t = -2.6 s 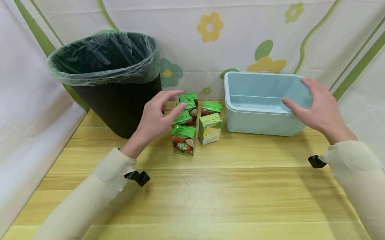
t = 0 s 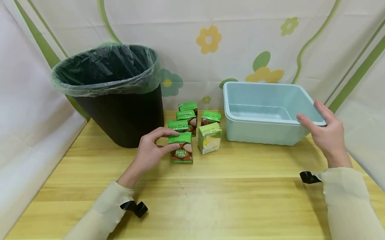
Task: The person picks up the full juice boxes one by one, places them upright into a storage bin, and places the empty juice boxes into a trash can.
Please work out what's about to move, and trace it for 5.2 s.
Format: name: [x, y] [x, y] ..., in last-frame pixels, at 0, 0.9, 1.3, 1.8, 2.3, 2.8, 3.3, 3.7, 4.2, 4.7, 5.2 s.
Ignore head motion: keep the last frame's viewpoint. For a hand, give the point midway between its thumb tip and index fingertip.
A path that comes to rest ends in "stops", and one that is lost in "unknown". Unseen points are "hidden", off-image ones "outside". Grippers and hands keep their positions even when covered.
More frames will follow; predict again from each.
red and green apple juice box: [182, 148] [183, 139] [188, 125] [197, 106] [218, 93] [234, 87] [246, 91] [249, 94] [254, 104] [254, 109] [255, 112]
left hand: [179, 141] [177, 129] [180, 112] [189, 90] [211, 77] [227, 73] [239, 77] [244, 82] [254, 93] [256, 101] [255, 107]

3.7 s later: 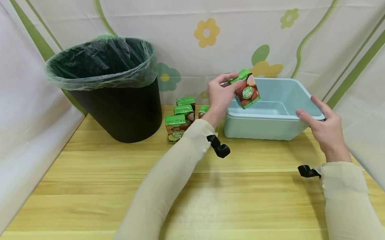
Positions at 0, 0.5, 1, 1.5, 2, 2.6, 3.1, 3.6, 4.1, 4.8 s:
red and green apple juice box: [246, 89] [252, 99] [251, 104] [252, 107] [253, 108] [241, 108] stops
left hand: [242, 76] [252, 88] [253, 96] [252, 102] [252, 103] [248, 90] [232, 85] [214, 96] [208, 111] [209, 123]

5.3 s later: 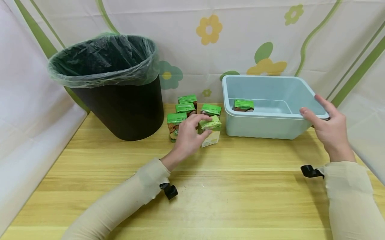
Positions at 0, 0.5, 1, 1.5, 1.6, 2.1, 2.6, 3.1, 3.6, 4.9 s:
pale green and yellow juice box: [211, 131] [211, 133] [208, 123] [208, 104] [209, 101] [222, 89] [234, 82] [247, 79] [255, 80] [266, 103]
left hand: [213, 125] [214, 126] [208, 113] [204, 93] [205, 90] [218, 79] [230, 71] [243, 70] [253, 71] [268, 98]

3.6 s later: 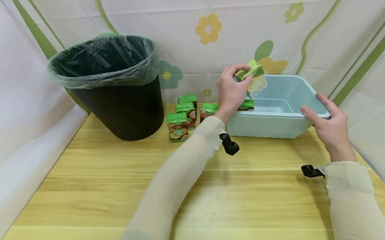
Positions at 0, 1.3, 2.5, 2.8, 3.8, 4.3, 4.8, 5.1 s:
pale green and yellow juice box: [254, 79] [265, 103] [262, 104] stops
left hand: [253, 70] [269, 98] [270, 77] [258, 72] [212, 102] [212, 106] [214, 109] [214, 110]

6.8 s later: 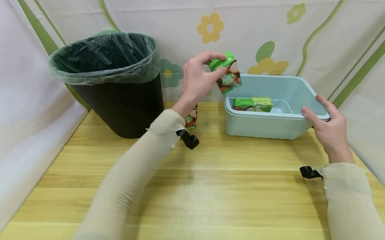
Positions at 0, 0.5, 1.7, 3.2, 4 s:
red and green apple juice box: [226, 73] [238, 75] [247, 87] [242, 95] [242, 95]
left hand: [226, 61] [238, 65] [252, 81] [250, 83] [201, 55]

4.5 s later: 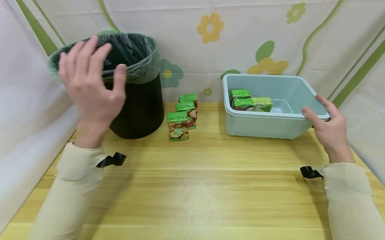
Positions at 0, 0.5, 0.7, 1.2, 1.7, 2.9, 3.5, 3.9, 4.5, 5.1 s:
pineapple juice box with green top: [178, 126] [178, 126] [178, 126] [178, 126] [178, 126] [178, 126] [178, 128] [178, 119] [178, 79] [161, 33]
left hand: [113, 52] [73, 64] [74, 66] [74, 68] stops
right hand: [314, 103] [314, 103] [315, 103] [313, 101] [269, 87] [180, 120] [179, 122] [182, 111] [191, 67] [184, 25]

